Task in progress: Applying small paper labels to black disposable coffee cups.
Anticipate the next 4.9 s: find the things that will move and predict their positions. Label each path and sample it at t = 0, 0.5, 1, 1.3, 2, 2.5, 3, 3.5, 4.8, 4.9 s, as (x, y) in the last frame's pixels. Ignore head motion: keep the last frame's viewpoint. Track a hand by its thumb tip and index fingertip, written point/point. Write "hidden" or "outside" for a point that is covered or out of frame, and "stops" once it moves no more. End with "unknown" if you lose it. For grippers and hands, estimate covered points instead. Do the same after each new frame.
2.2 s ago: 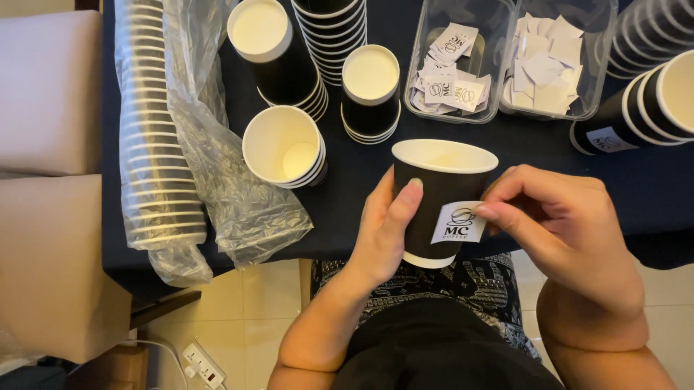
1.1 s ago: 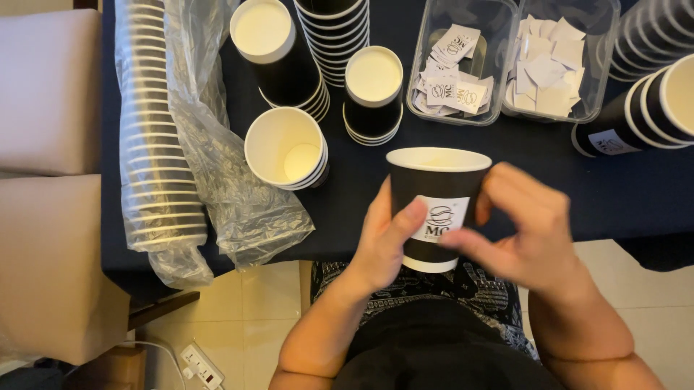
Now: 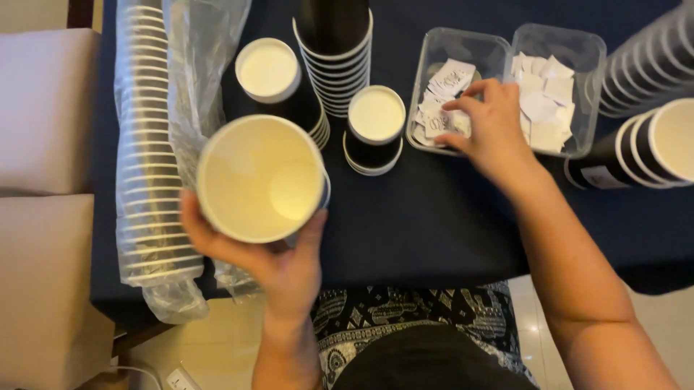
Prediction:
black paper cup: (266, 182) (259, 184) (288, 170) stops
white MC Coffee label: (458, 122) (462, 100) (485, 112) (476, 118) (445, 128) (446, 122) stops
left hand: (318, 210)/(185, 208) (311, 209)/(206, 231) (425, 256)/(422, 245) (474, 145)/(472, 117) (456, 151)/(445, 128) (460, 152)/(450, 129) (461, 154)/(453, 131) stops
right hand: (439, 141)/(448, 112) (444, 121)/(468, 91) (466, 145)/(494, 105) (478, 136)/(489, 116) (473, 153)/(467, 146) (477, 156)/(475, 155) stops

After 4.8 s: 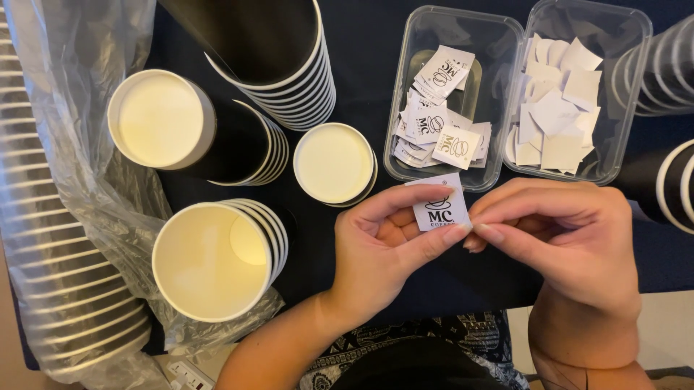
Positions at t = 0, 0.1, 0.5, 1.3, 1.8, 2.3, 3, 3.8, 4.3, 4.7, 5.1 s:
black paper cup: (335, 165) (335, 165) (335, 165) (335, 165) (335, 165) (335, 165) (335, 165) (366, 200) (538, 214) (484, 273) (462, 207)
white MC Coffee label: (438, 204) (439, 203) (439, 203) (448, 204) (454, 202) (484, 194) (477, 88) (403, 113) (527, 150) (573, 164) (617, 150)
white label backing paper: hidden hidden hidden hidden (466, 220) (577, 127) (571, 125) (564, 122) stops
left hand: (458, 235)/(446, 193) (458, 235)/(446, 193) (458, 234)/(446, 193) (472, 247)/(461, 213) (451, 218)/(457, 211) (443, 221)/(445, 215) (421, 234)/(349, 231) (365, 210)/(290, 165) (483, 317)/(408, 265) outside/(474, 260) (489, 307)/(439, 183)
right hand: (482, 228)/(478, 230) (482, 228)/(478, 230) (481, 228)/(477, 230) (477, 234)/(479, 230) (476, 228)/(480, 226) (576, 125)/(594, 137) (464, 202)/(522, 121) (336, 266)/(433, 182) (567, 324)/outside (603, 271)/(574, 194) (627, 199)/(633, 179)

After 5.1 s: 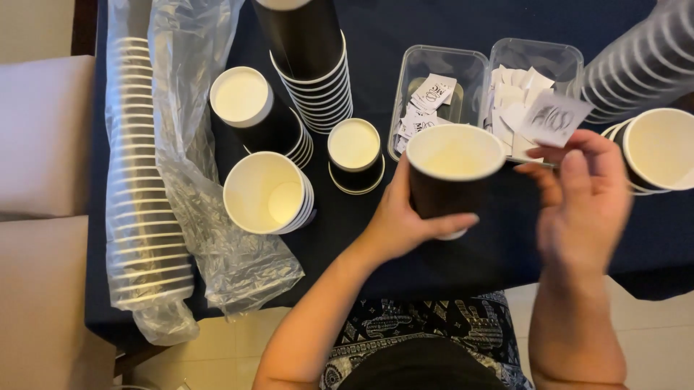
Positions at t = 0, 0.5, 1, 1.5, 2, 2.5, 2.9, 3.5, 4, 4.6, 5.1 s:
black paper cup: (453, 179) (442, 193) (440, 193) (439, 191) (441, 192) (444, 193) (453, 191) (284, 171) (263, 192) stops
white MC Coffee label: (554, 118) (454, 203) (443, 198) (440, 195) (441, 196) (439, 199) (440, 217) hidden hidden hidden hidden
white MC Coffee label: (446, 138) (446, 138) (446, 138) (446, 138) (446, 138) (446, 138) (446, 138) (446, 138) (446, 137) (430, 153) (438, 138)
left hand: (468, 224)/(431, 148) (425, 207)/(418, 148) (413, 207)/(416, 148) (421, 182)/(408, 146) (421, 186)/(409, 149) (411, 187)/(412, 148) (408, 206)/(414, 149) (410, 210)/(399, 177) (411, 196)/(400, 195) (425, 174)/(417, 156) (417, 153)/(430, 135)
right hand: (566, 151)/(570, 140) (467, 194)/(475, 196) (453, 192)/(462, 190) (437, 186)/(462, 183) (440, 209)/(495, 168) (438, 221)/(494, 174) (439, 212)/(499, 127) (248, 237)/(286, 100) (443, 150)/(453, 126) (438, 142)/(438, 131) (442, 174)/(437, 159)

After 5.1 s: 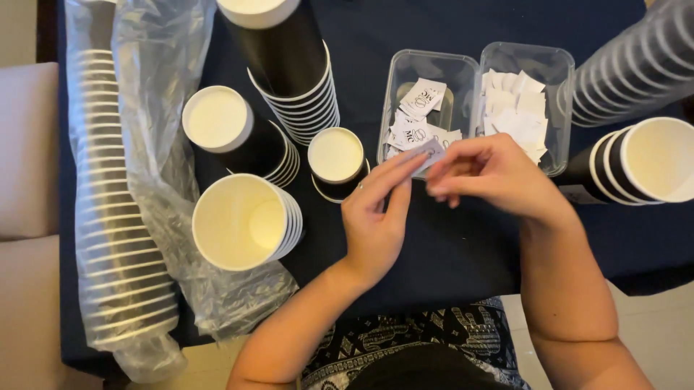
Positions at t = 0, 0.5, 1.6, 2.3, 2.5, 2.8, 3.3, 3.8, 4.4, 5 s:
white MC Coffee label: (429, 156) (418, 164) (395, 175) (397, 180) (397, 180) (398, 180) (397, 180) (397, 179) (398, 176) (408, 174)
left hand: (408, 173)/(421, 155) (419, 188)/(414, 175) (409, 192)/(390, 168) (414, 199)/(393, 174) (414, 199)/(393, 174) (414, 198)/(393, 174) (414, 199)/(393, 174) (413, 198)/(393, 173) (414, 197)/(396, 172) (416, 195)/(407, 168)
right hand: (434, 191)/(428, 175) (432, 176)/(435, 175) (427, 190)/(423, 187) (433, 196)/(428, 196) (432, 196)/(428, 198) (431, 195)/(425, 198) (431, 195)/(427, 197) (431, 193)/(425, 197) (430, 191)/(426, 195) (433, 191)/(432, 194)

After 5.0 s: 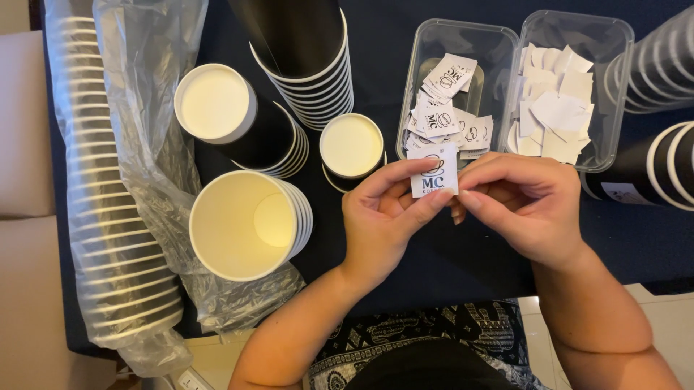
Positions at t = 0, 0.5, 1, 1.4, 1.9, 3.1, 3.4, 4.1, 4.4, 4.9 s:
white MC Coffee label: (433, 171) (425, 170) (423, 168) (423, 168) (424, 168) (453, 168) (444, 163) (470, 181) (502, 141) (384, 53)
white label backing paper: hidden hidden hidden hidden hidden hidden (452, 177) (556, 117) stops
left hand: (442, 198)/(432, 165) (437, 197)/(421, 163) (436, 196)/(418, 163) (437, 196)/(419, 164) (436, 195)/(419, 164) (449, 191)/(444, 169) (428, 176)/(436, 176) (448, 224)/(450, 207) (455, 218)/(435, 202) (388, 159)/(305, 147)
right hand: (463, 194)/(460, 196) (457, 194)/(455, 194) (455, 194)/(453, 194) (456, 193)/(454, 195) (455, 194)/(453, 196) (455, 183)/(457, 183) (471, 172)/(472, 178) (495, 182)/(480, 177) (486, 160)/(501, 151) (344, 175)/(388, 67)

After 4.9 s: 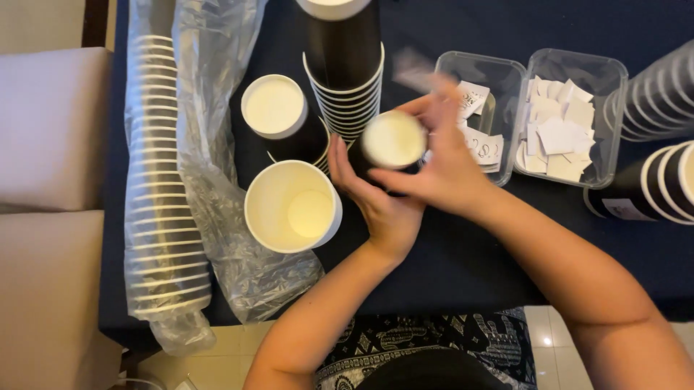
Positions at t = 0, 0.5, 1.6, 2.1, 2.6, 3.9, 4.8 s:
black paper cup: (388, 148) (432, 140) (489, 105) (480, 247) (461, 191) (479, 194) (497, 209)
white MC Coffee label: (418, 71) (560, 31) hidden (528, 133) (609, 197) (487, 213) (496, 240)
left hand: (413, 162)/(344, 146) (443, 170)/(378, 114) (461, 233)/(406, 182) (487, 249)/(445, 163) (465, 235)/(442, 156) (476, 211)/(463, 168) (486, 246)/(463, 173)
right hand: (374, 172)/(420, 83) (413, 170)/(588, 58) (548, 112)/(648, 11) (520, 175)/(514, 147) (625, 215)/(607, 198) (497, 195)/(518, 218) (498, 256)/(552, 158)

